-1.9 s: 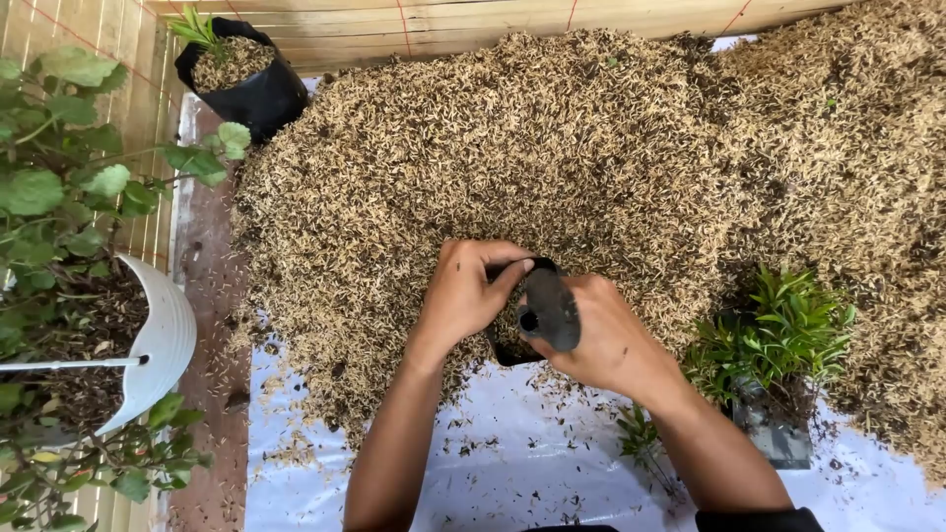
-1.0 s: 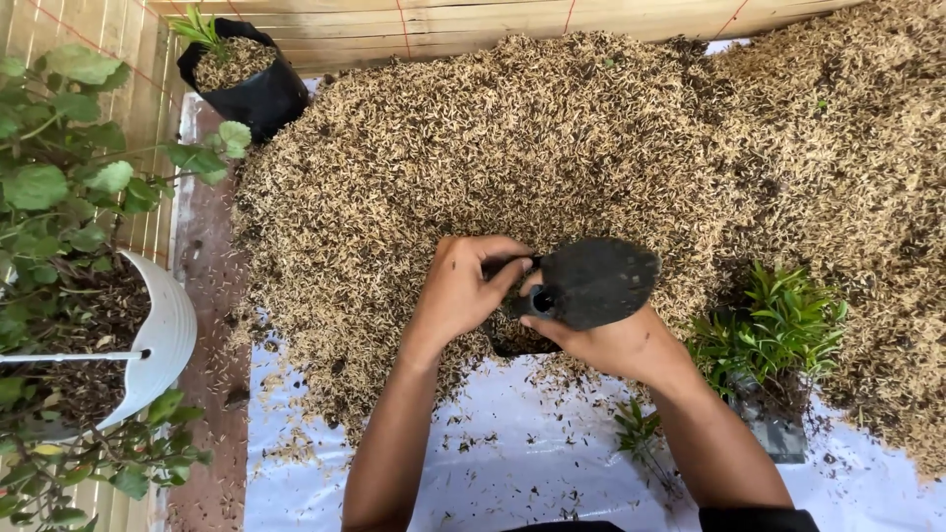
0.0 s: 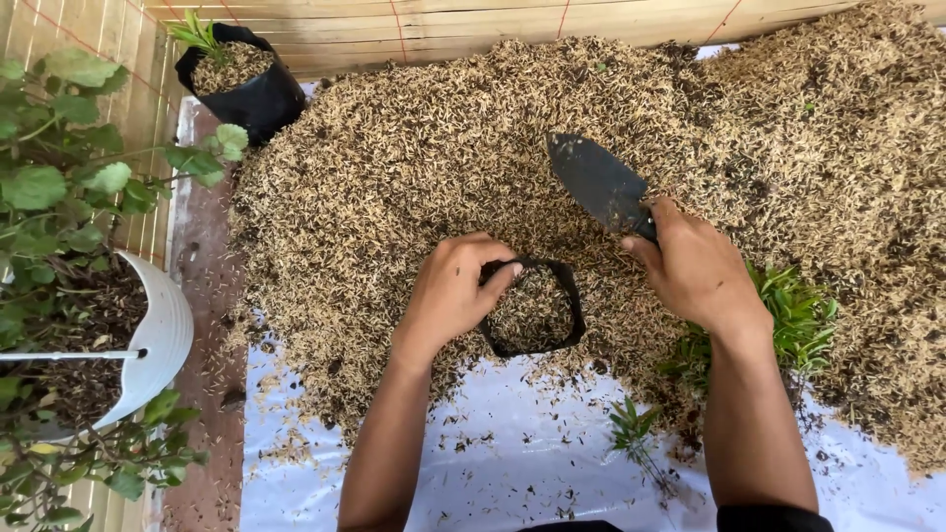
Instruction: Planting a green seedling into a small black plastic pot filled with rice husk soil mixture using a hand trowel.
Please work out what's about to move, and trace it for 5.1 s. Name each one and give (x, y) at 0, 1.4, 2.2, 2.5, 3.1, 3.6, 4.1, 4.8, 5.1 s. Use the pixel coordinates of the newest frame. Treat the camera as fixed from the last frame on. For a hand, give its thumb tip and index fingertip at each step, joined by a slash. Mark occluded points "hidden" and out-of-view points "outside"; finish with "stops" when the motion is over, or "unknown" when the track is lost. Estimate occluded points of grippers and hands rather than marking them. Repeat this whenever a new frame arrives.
black hand trowel: (613, 197) (556, 206) (617, 267) (611, 270) (597, 224) (579, 267) (612, 181) (559, 232) (559, 232)
left hand: (513, 274)/(519, 270) (477, 230)/(496, 188) (501, 270)/(506, 253) (511, 259)/(513, 255) (512, 266)/(516, 256) (504, 265)/(514, 261) (503, 271)/(513, 266) (496, 271)/(508, 268) (497, 272)/(502, 278)
right hand: (631, 261)/(642, 232) (575, 230)/(585, 235) (629, 279)/(652, 278) (626, 281)/(666, 285) (640, 261)/(637, 241) (535, 315)/(527, 300) (610, 264)/(617, 249) (537, 308)/(523, 317) (571, 343)/(568, 342)

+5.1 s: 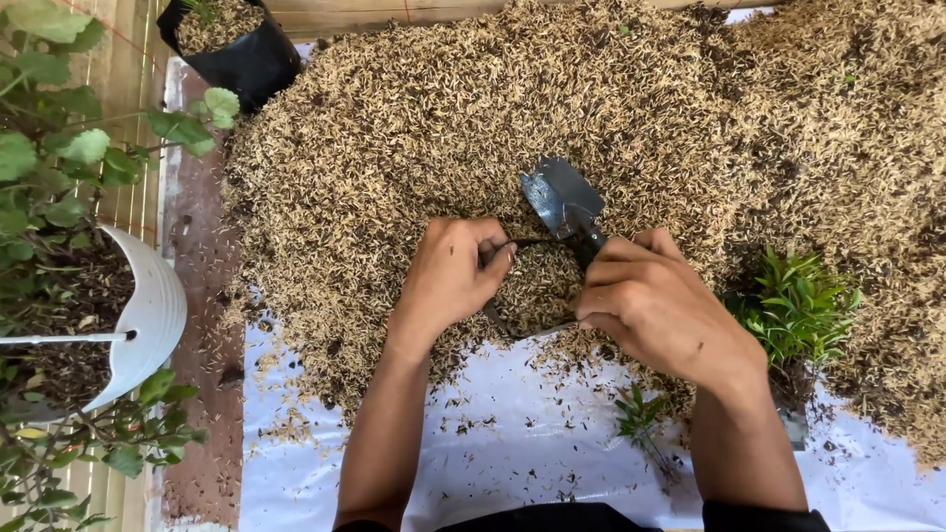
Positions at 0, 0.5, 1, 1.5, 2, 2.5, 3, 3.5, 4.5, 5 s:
small black plastic pot: (535, 290) (551, 300) (566, 300) (572, 298) (574, 298) (568, 322) stops
green seedling: hidden hidden hidden hidden hidden (707, 295) (600, 260) (594, 274) (583, 261) (579, 243)
green seedling: hidden hidden hidden hidden hidden (742, 286) (633, 248) (677, 262) (653, 333) (640, 371)
left hand: (506, 254)/(512, 261) (529, 253)/(527, 245) (524, 251)/(532, 251) (527, 249)/(535, 252) (529, 249)/(535, 250) (569, 259)/(570, 248) (596, 286)/(596, 284) (596, 296)/(600, 294) (579, 279)/(584, 277) (585, 275)/(592, 272)
right hand: (584, 331)/(580, 331) (659, 260)/(640, 260) (808, 257)/(812, 248) (750, 392)/(762, 360) (732, 379)/(736, 366) (700, 333)/(701, 338) (591, 303)/(601, 308) (612, 310)/(612, 300) (561, 340)/(590, 292) (613, 310)/(629, 291)

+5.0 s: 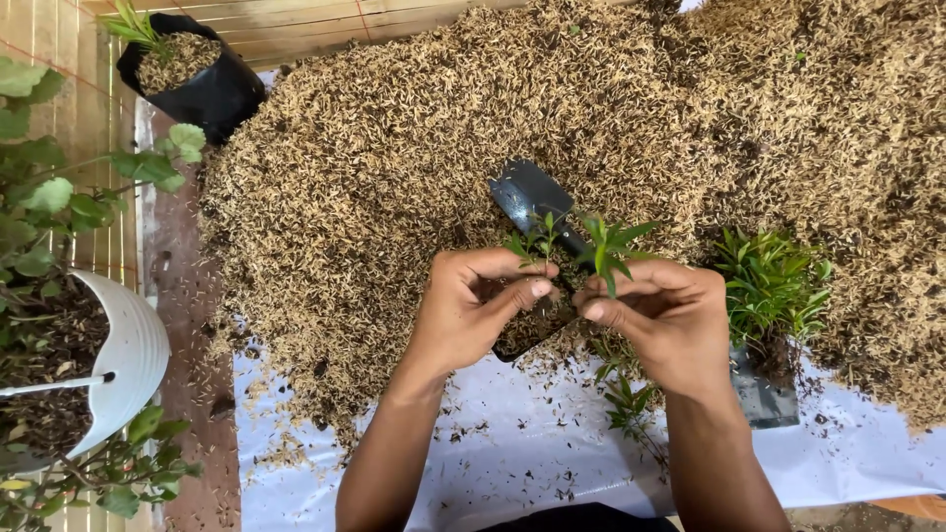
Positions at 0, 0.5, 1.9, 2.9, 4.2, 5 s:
green seedling: (538, 248) (525, 255) (519, 250) (512, 247) (538, 282) (534, 321)
left hand: (547, 279)/(553, 276) (544, 292)/(544, 281) (502, 287)/(513, 282) (497, 284)/(508, 273) (515, 316)/(524, 307) (503, 331)/(509, 320)
right hand: (581, 310)/(593, 289) (537, 300)/(549, 290) (539, 325)/(528, 327) (535, 321)/(532, 323) (561, 340)/(560, 298) (563, 344)/(522, 292)

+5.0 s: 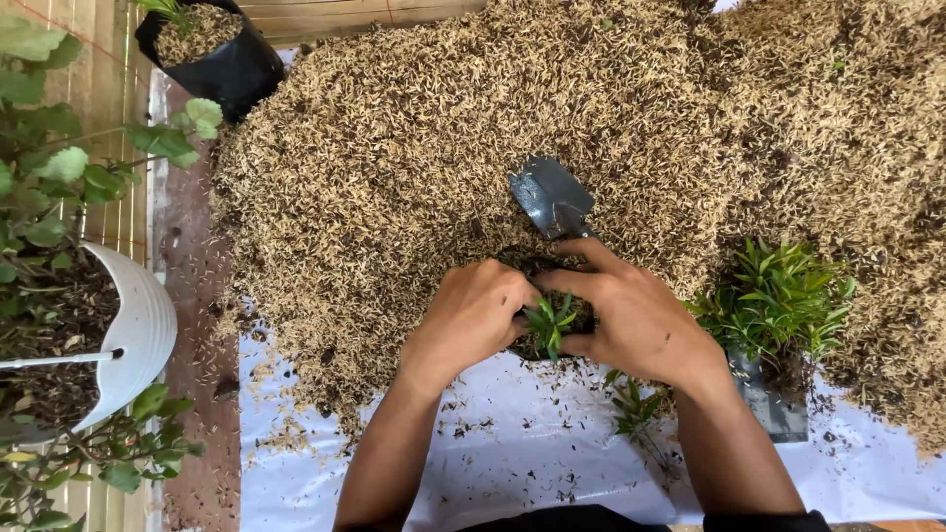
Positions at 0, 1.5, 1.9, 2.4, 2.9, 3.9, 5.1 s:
black hand trowel: (562, 213) (562, 213) (562, 213) (562, 213) (562, 213) (562, 213) (587, 190)
left hand: (517, 329)/(523, 318) (507, 332)/(504, 313) (511, 319)/(511, 311) (495, 314)/(500, 310) (491, 308)/(500, 302) (514, 314)/(515, 300) (492, 280)/(500, 281)
right hand: (580, 347)/(540, 291) (553, 329)/(539, 311) (561, 328)/(551, 308) (575, 322)/(557, 306) (565, 322)/(556, 302) (551, 328)/(547, 313) (607, 208)/(620, 193)

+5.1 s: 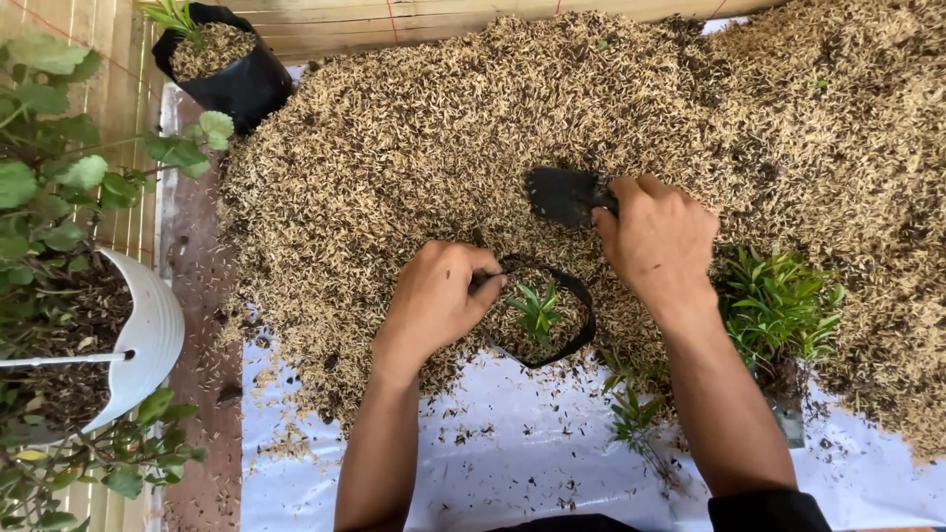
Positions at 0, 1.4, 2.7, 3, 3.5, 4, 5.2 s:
black hand trowel: (584, 199) (634, 241) (593, 275) (619, 299) (707, 254) (570, 215) (612, 273)
left hand: (493, 285)/(501, 286) (522, 268)/(528, 260) (508, 304)/(522, 315) (506, 303)/(537, 296) (508, 329)/(512, 319) (500, 326)/(505, 313) (513, 296)/(522, 273)
right hand: (603, 216)/(615, 202) (667, 247)/(679, 241) (584, 272)/(654, 278) (616, 305)/(710, 330) (728, 262)/(788, 274) (582, 222)/(611, 220) (634, 258)/(673, 279)

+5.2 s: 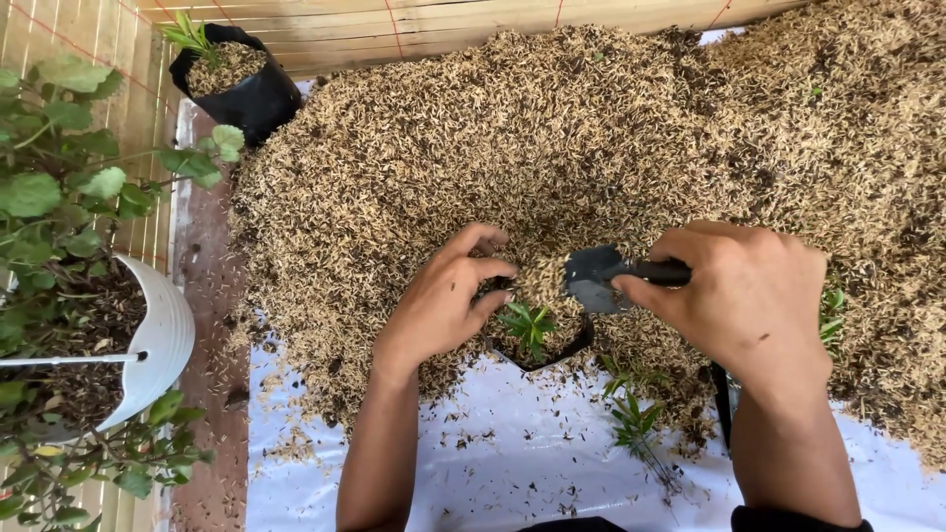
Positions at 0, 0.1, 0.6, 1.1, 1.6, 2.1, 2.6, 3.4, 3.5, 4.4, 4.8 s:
black hand trowel: (606, 278) (592, 280) (647, 201) (597, 222) stops
left hand: (511, 301)/(519, 279) (503, 302)/(515, 275) (504, 330)/(509, 320) (510, 333)/(521, 311) (511, 344)/(522, 328) (519, 344)/(523, 325) (525, 337)/(530, 310) (512, 338)/(513, 311) (510, 337)/(515, 317) (537, 335)/(544, 319) (521, 339)/(524, 315)
right hand: (627, 263)/(666, 283) (601, 269)/(646, 285) (673, 202)/(710, 213) (578, 321)/(570, 305) (580, 302)/(566, 323) (545, 358)/(565, 352) (544, 332)/(560, 350) (551, 328)/(563, 342) (553, 344)/(556, 338) (544, 348)/(562, 333) (532, 346)/(562, 340)

